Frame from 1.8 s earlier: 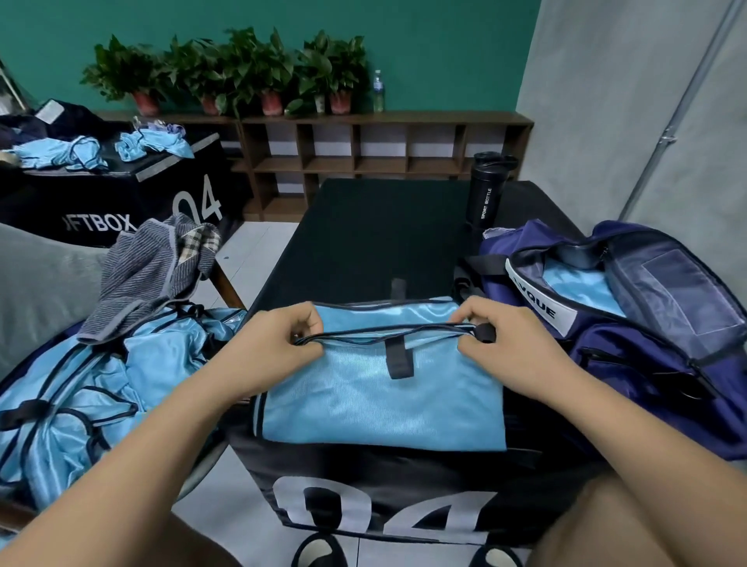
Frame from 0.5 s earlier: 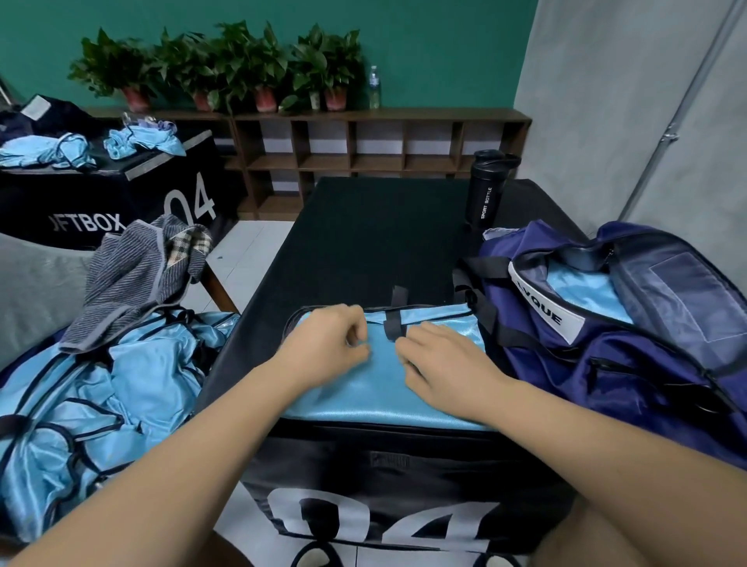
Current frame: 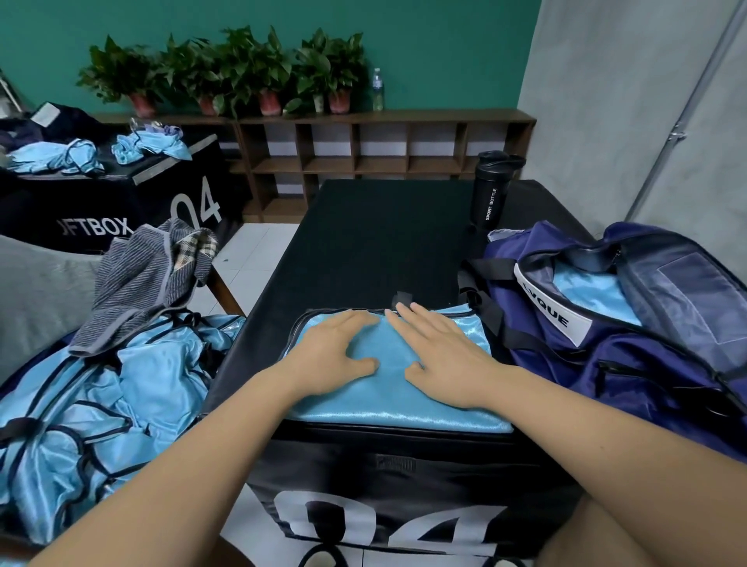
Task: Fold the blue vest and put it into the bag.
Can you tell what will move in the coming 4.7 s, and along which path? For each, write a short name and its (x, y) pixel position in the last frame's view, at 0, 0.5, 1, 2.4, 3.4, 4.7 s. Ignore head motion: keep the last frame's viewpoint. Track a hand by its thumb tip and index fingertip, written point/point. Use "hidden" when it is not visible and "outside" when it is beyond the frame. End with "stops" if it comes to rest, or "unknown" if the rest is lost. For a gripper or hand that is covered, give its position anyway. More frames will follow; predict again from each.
light blue vest with black trim: (393, 374) (387, 369) (388, 369) (415, 371) (405, 365) (407, 383)
left hand: (377, 362)/(377, 319) (329, 335)/(317, 300) (317, 354)/(288, 359) (415, 375)/(419, 350) (390, 428)/(387, 403) (391, 360)/(398, 364)
right hand: (412, 360)/(391, 307) (437, 347)/(433, 282) (438, 373)/(426, 347) (444, 336)/(435, 346) (405, 449)/(410, 408) (417, 385)/(419, 354)

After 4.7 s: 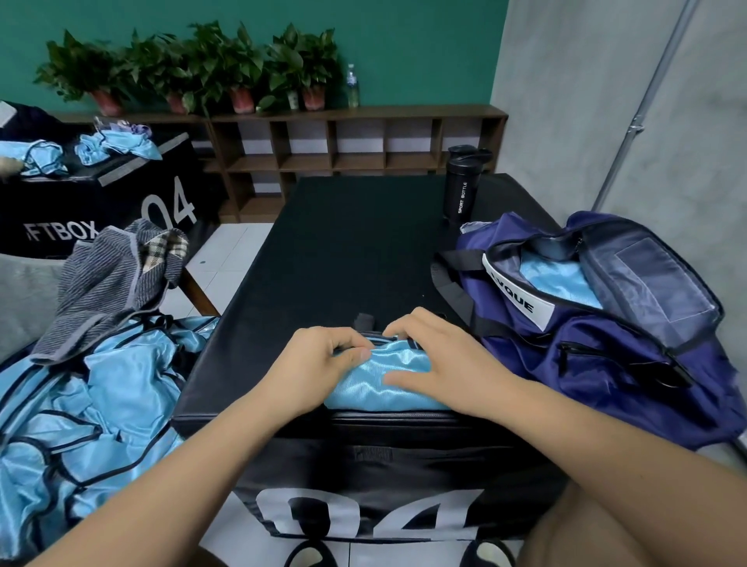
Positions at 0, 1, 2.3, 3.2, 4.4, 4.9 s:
light blue vest with black trim: (379, 374) (389, 363) (609, 292) (601, 295) (590, 301) (587, 306)
purple duffel bag: (593, 321) (593, 321) (596, 343) (582, 344) (578, 335) (577, 339)
left hand: (364, 353)/(371, 356) (368, 346)/(355, 337) (558, 300)/(555, 312) (530, 306)/(535, 313) (610, 333)/(608, 301) (612, 312)/(605, 295)
right hand: (389, 375)/(391, 345) (407, 345)/(394, 316) (604, 275)/(615, 262) (603, 281)/(611, 271) (689, 227)/(710, 244) (688, 242)/(695, 250)

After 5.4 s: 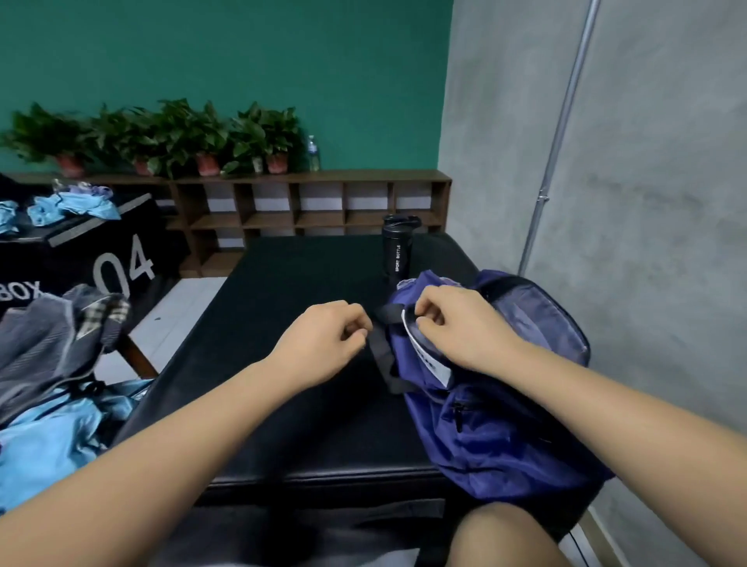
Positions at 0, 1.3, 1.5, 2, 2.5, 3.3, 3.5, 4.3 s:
light blue vest with black trim: (53, 442) (53, 442) (12, 480) outside outside outside outside outside
left hand: (360, 334)/(366, 335) (53, 463)/(32, 483) (15, 436)/outside outside outside outside outside outside
right hand: (426, 320)/(423, 320) (231, 422)/(228, 416) (229, 424)/(226, 418) outside/(13, 463) outside outside outside/(5, 199) outside/(13, 566)

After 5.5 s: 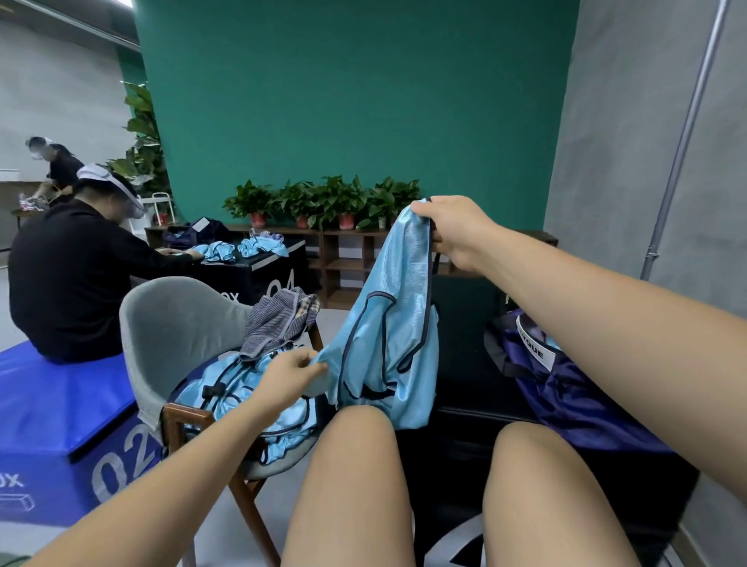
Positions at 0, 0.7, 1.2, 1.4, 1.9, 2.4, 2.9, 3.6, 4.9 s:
light blue vest with black trim: (391, 327) (387, 322) (425, 339) (425, 336) (438, 334) (446, 333) (448, 336) (441, 340) (445, 345)
left hand: (323, 367)/(315, 378) (291, 294)/(289, 312) (341, 398)/(343, 406) (366, 402)/(363, 403) (393, 407)/(390, 402) (428, 403)/(410, 407) (444, 407)/(416, 403) (384, 311)/(397, 313) (414, 257)/(409, 273)
right hand: (412, 209)/(418, 219) (471, 200)/(468, 203) (461, 210)/(455, 214) (459, 199)/(455, 204) (466, 192)/(463, 195) (464, 201)/(461, 201) (470, 207)/(466, 204) (454, 249)/(484, 219) (437, 278)/(444, 290)

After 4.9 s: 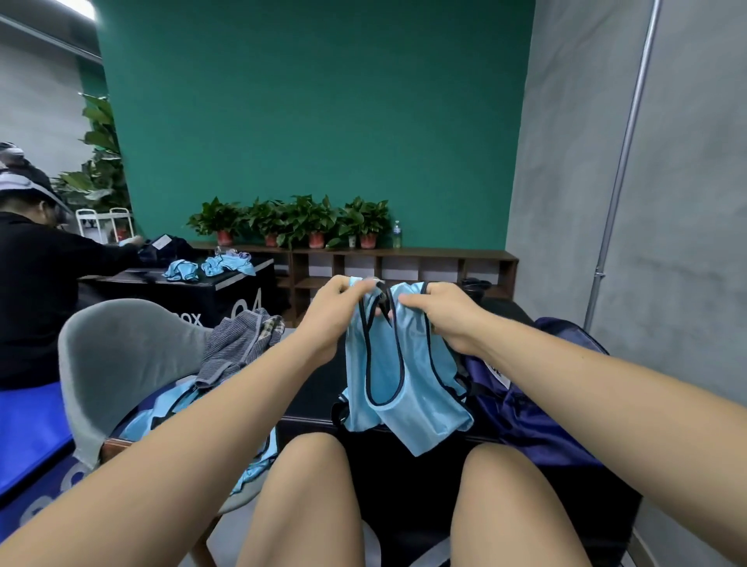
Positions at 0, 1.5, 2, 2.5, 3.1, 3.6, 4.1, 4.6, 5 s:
light blue vest with black trim: (403, 368) (379, 310) (394, 313) (400, 312) (406, 313) (399, 318) (388, 343) (385, 357) (386, 378)
left hand: (372, 280)/(368, 296) (247, 124)/(235, 120) (258, 98)/(250, 106) (266, 108)/(249, 138) (270, 141)/(253, 151) (274, 137)/(272, 154) (292, 204)/(293, 203) (311, 243)/(319, 240) (326, 285)/(331, 284)
right hand: (394, 301)/(402, 313) (520, 117)/(517, 108) (533, 95)/(541, 103) (543, 91)/(570, 98) (546, 93)/(553, 108) (533, 96)/(538, 118) (475, 173)/(478, 184) (451, 225)/(454, 232) (442, 276)/(445, 279)

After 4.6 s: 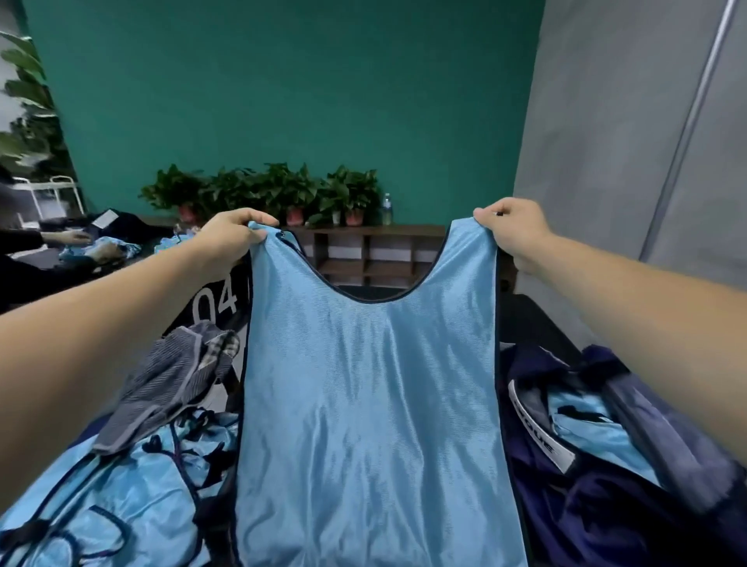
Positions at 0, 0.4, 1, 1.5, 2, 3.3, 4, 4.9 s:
light blue vest with black trim: (373, 415) (375, 428) (373, 422) (374, 451) (369, 455) (371, 462) (362, 466) (360, 464)
left hand: (260, 236)/(273, 232) (291, 290)/(299, 289) (302, 278)/(304, 275) (309, 318)/(304, 312) (306, 367)/(292, 366) (249, 508)/(223, 526) (212, 527)/(188, 548) outside/(436, 559)
right hand: (475, 209)/(479, 221) (453, 279)/(457, 283) (457, 274)/(457, 277) (438, 327)/(441, 325) (435, 365)/(446, 354) (493, 519)/(512, 516) (485, 526)/(503, 532) (472, 506)/(486, 518)

